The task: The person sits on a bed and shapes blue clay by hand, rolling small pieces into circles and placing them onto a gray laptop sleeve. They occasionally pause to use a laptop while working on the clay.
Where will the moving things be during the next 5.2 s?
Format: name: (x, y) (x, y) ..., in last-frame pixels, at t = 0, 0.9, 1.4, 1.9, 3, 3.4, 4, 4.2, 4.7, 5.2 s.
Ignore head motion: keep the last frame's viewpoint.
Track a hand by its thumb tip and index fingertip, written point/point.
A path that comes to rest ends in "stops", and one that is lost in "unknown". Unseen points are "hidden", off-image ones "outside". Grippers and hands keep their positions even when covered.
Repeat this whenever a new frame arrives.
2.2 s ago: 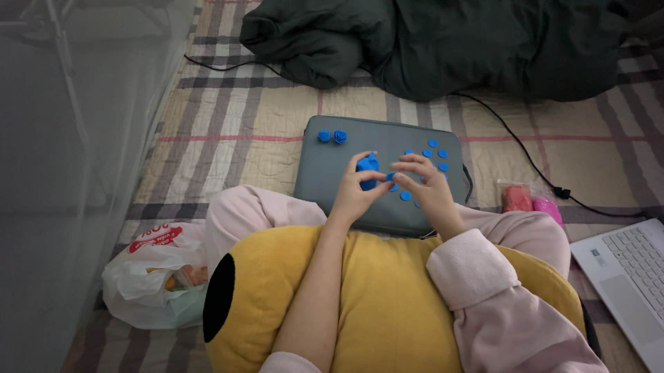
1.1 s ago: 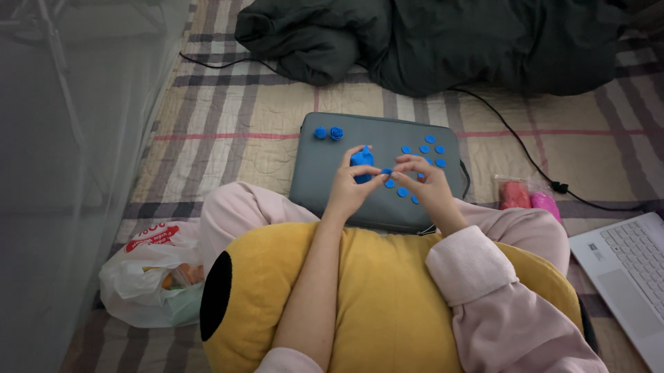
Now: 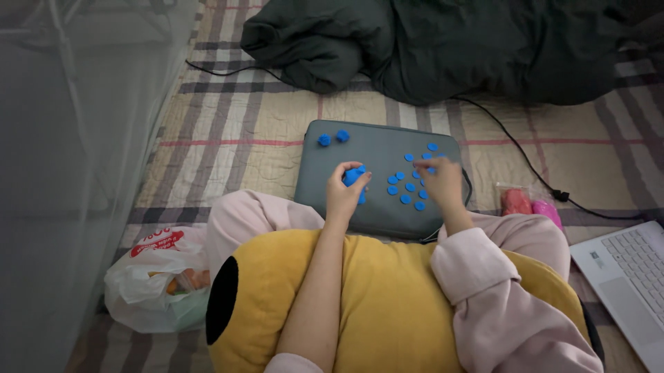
large blue clay lump: (355, 180) (378, 215) (374, 211) (382, 218) (376, 212) (373, 214) (372, 211) (373, 211) (363, 200) (357, 182)
left hand: (369, 173)/(360, 167) (387, 199)/(384, 194) (378, 194)/(376, 191) (391, 202)/(388, 194) (377, 197)/(373, 192) (374, 198)/(370, 194) (371, 196)/(369, 193) (375, 196)/(371, 192) (360, 177)/(357, 182) (335, 162)/(346, 162)
right hand: (418, 170)/(415, 164) (394, 201)/(392, 196) (412, 194)/(410, 195) (394, 204)/(393, 198) (386, 210)/(392, 200) (390, 209)/(389, 202) (386, 212)/(388, 206) (393, 204)/(389, 205) (391, 201)/(390, 201) (379, 200)/(377, 196)

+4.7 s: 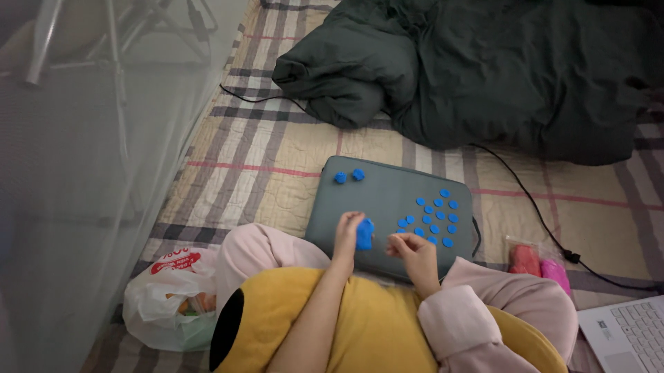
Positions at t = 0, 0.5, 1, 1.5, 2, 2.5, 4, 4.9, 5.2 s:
large blue clay lump: (364, 234) (359, 218) (371, 234) (369, 232) (371, 226) stops
small blue clay piece: (390, 238) (377, 234) (386, 228) (386, 227) (396, 221) (393, 224) (392, 229) stops
left hand: (364, 212)/(361, 215) (340, 196)/(351, 196) (371, 214)/(371, 205) (372, 216)/(377, 216) (391, 231)/(389, 218) (387, 228)/(387, 222) (395, 241)/(390, 231) stops
right hand: (392, 239)/(391, 239) (379, 238)/(377, 233) (386, 234)/(390, 220) (387, 233)/(390, 224) (400, 228)/(401, 221) (395, 229)/(395, 228) (396, 230)/(396, 223) (392, 234)/(393, 225) (394, 233)/(393, 233)

